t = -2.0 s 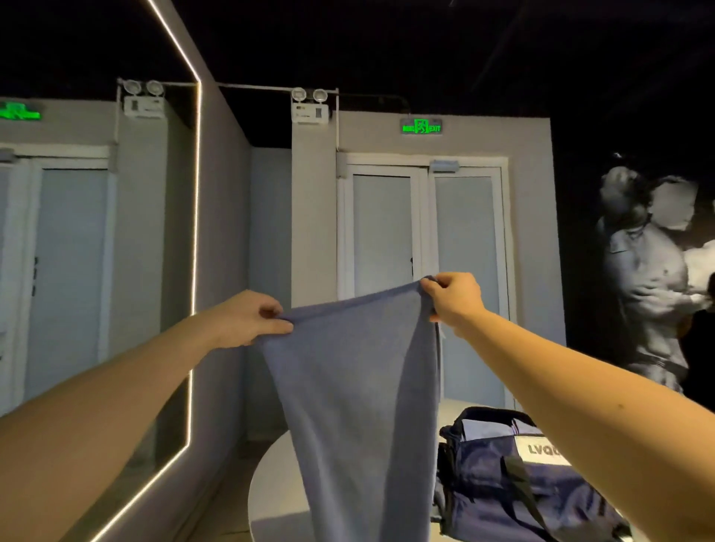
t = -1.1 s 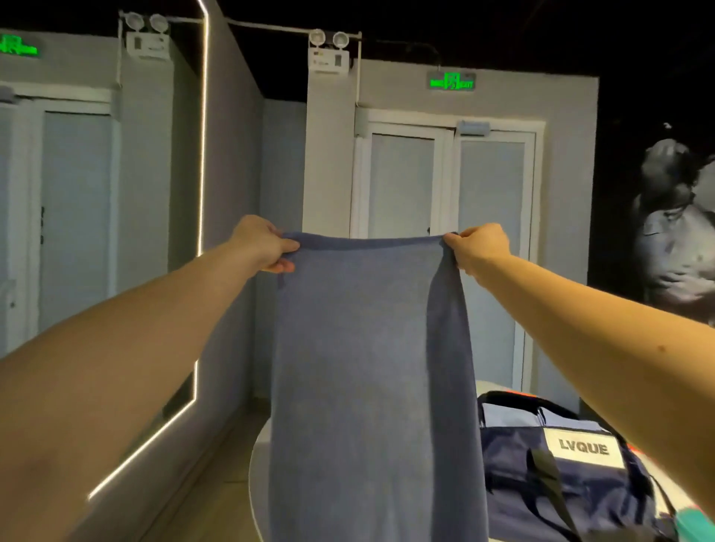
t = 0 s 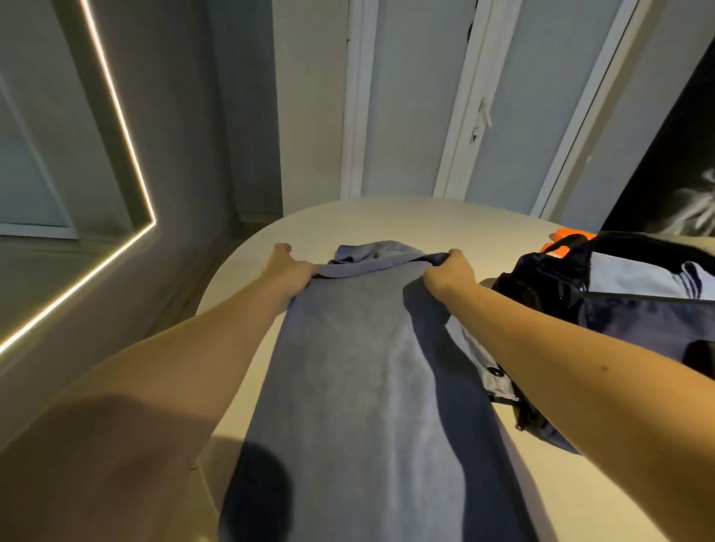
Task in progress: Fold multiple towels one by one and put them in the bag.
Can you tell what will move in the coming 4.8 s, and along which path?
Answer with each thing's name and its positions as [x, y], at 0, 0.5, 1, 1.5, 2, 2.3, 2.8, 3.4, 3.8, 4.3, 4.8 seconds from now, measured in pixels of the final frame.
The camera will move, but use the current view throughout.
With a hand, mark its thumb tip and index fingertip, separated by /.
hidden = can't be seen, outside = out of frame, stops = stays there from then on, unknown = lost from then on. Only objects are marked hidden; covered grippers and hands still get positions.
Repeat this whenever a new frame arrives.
blue-gray towel: [374, 430] [393, 536] outside outside outside outside outside outside outside [413, 481] [394, 435]
left hand: [322, 271]/[289, 250] outside outside outside outside outside outside outside outside [275, 333]/[281, 327] [307, 344]/[314, 342]
right hand: [431, 269]/[441, 262] [474, 477]/[468, 441] outside outside outside outside outside outside outside [517, 313]/[512, 320] [456, 327]/[459, 330]

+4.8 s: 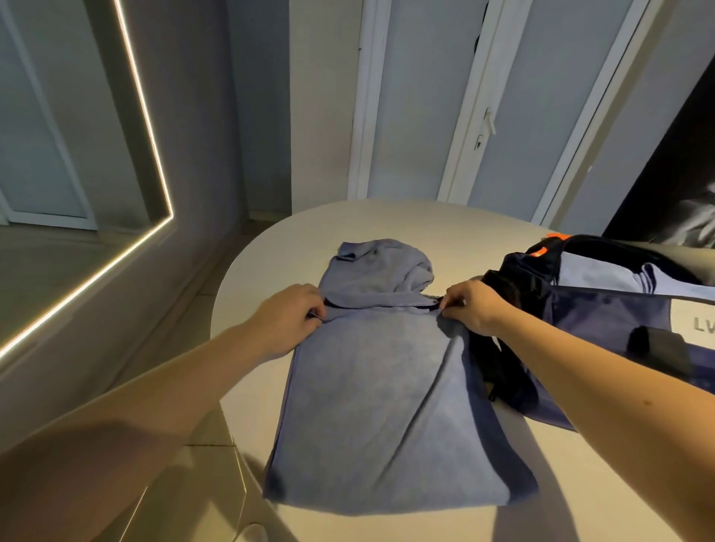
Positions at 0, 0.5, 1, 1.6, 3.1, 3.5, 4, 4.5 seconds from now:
blue-gray towel: [385, 402] [388, 393] [383, 388] [378, 362] [423, 280] [394, 491] [384, 453] [372, 395]
left hand: [313, 322]/[319, 321] [318, 300]/[319, 301] [313, 287]/[316, 290] [299, 222]/[303, 224] [250, 189]/[269, 186] outside [252, 419]/[256, 429] [289, 339]/[290, 336]
right hand: [444, 313]/[446, 317] [443, 298]/[440, 302] [438, 316]/[441, 320] [481, 263]/[476, 272] [628, 228]/[630, 225] outside [511, 424]/[513, 426] [456, 347]/[470, 354]

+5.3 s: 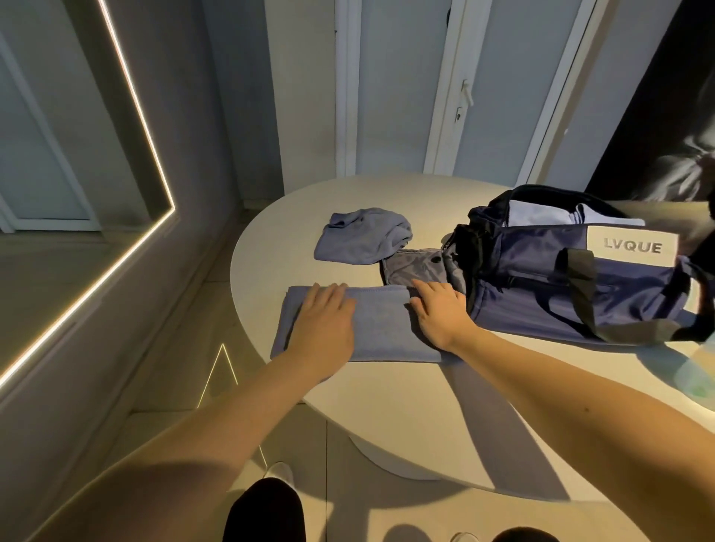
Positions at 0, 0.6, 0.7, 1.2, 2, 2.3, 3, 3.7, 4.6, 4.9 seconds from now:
blue-gray towel: [369, 324] [370, 364] [370, 380] [388, 402] [369, 378] [351, 350] [362, 381] [376, 403] [495, 364] [558, 318]
left hand: [353, 320]/[349, 296] [389, 481]/[379, 407] [369, 487]/[365, 426] [404, 488]/[407, 446] [336, 359]/[333, 369] [313, 321]/[307, 330] [325, 387]/[318, 386] [352, 436]/[328, 425] [492, 309]/[488, 338] [552, 257]/[548, 278]
right hand: [413, 296]/[414, 280] [446, 374]/[456, 356] [450, 398]/[460, 380] [498, 427]/[474, 387] [420, 358]/[415, 364] [373, 303]/[395, 318] [369, 350]/[379, 330] [403, 373]/[413, 366] [511, 319]/[501, 342] [558, 301]/[558, 300]

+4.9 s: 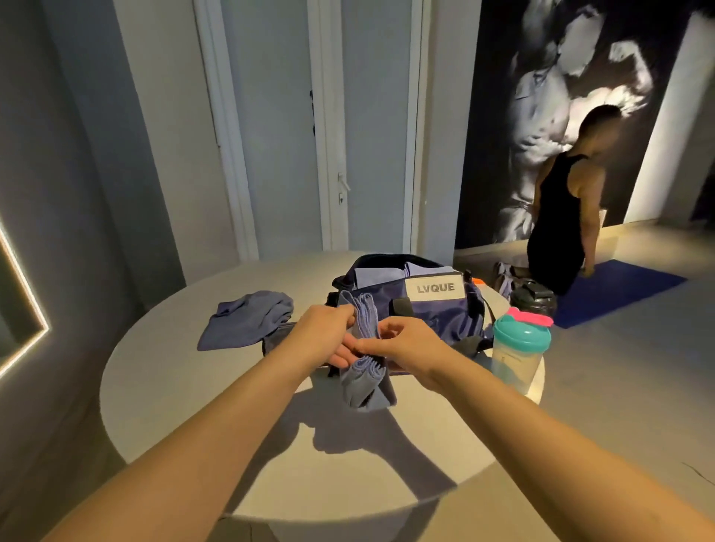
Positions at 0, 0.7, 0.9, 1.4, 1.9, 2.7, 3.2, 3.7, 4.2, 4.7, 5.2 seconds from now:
blue-gray towel: [364, 355] [402, 241] [397, 244] [388, 250] [381, 258] hidden hidden hidden hidden hidden hidden
blue-gray Yoga Fitness towel: [246, 320] [246, 320] [246, 320] [246, 320] [246, 320] [246, 320] [246, 320] [246, 320] [244, 318] [219, 347] [195, 426]
navy LVQUE duffel bag: [413, 307] [408, 325] [402, 328] [403, 321] [410, 328] [406, 332] [403, 330] [408, 314] stops
left hand: [350, 312]/[356, 327] [386, 284]/[382, 286] [386, 284]/[381, 289] [387, 265]/[384, 264] [356, 241]/[357, 246] [384, 279]/[376, 288] [384, 274]/[376, 276] [315, 309]/[318, 307] [214, 349]/[210, 337] [184, 412]/[189, 408] [172, 494]/[159, 511]
right hand: [353, 343]/[364, 342] [395, 235]/[408, 237] [391, 244]/[399, 241] [392, 265]/[402, 259] [389, 273]/[394, 272] [405, 277]/[395, 271] [396, 263]/[406, 284] [345, 291]/[340, 298] [244, 344]/[245, 346] [246, 376]/[240, 380] [252, 480]/[237, 484]

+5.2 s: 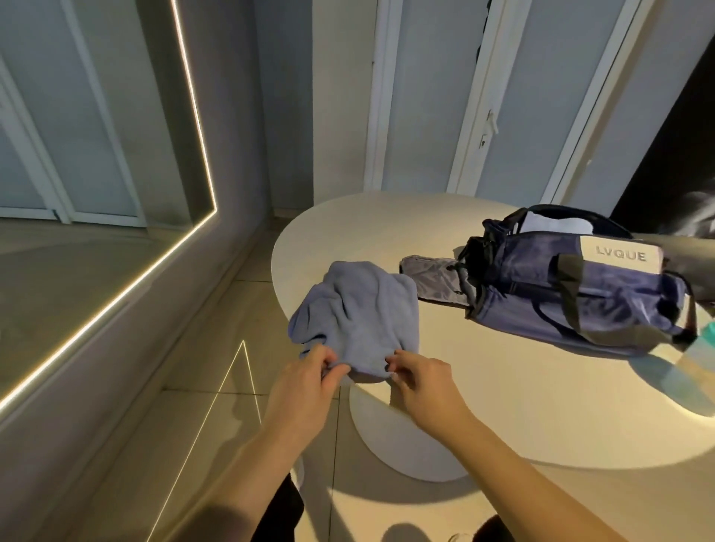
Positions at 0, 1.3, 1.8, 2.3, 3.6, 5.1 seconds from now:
blue-gray Yoga Fitness towel: [357, 317] [387, 265] [393, 109] [382, 165] [380, 332] [392, 332]
left hand: [343, 364]/[333, 372] [289, 77]/[298, 70] outside outside [349, 269]/[351, 263] [407, 443]/[417, 398]
right hand: [397, 379]/[386, 377] [556, 96]/[545, 117] outside outside [406, 255]/[406, 252] [526, 413]/[511, 408]

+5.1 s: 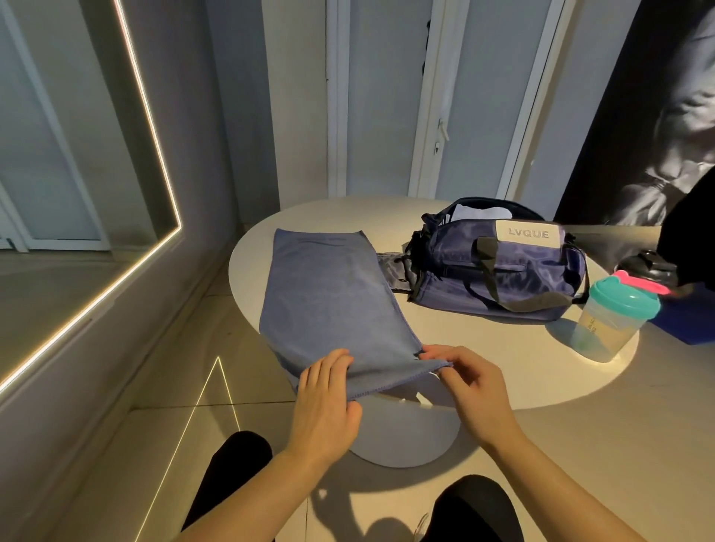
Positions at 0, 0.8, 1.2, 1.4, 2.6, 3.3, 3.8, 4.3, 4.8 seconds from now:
blue-gray Yoga Fitness towel: [333, 313] [337, 343] [338, 317] [339, 305] [331, 289] [308, 208] [316, 219] [318, 244] [319, 318]
left hand: [346, 405]/[353, 365] [265, 381]/[266, 383] [264, 273]/[268, 277] [272, 243]/[273, 248] [277, 214]/[270, 217] [230, 111]/[213, 108] [240, 133]/[236, 136] [245, 225]/[247, 225] [245, 328]/[236, 331]
right hand: [439, 364]/[424, 360] [452, 330]/[439, 344] [400, 256]/[401, 266] [385, 231]/[390, 239] [374, 218]/[374, 216] [393, 119]/[392, 123] [396, 124]/[387, 126] [401, 213]/[394, 213] [400, 318]/[394, 327]

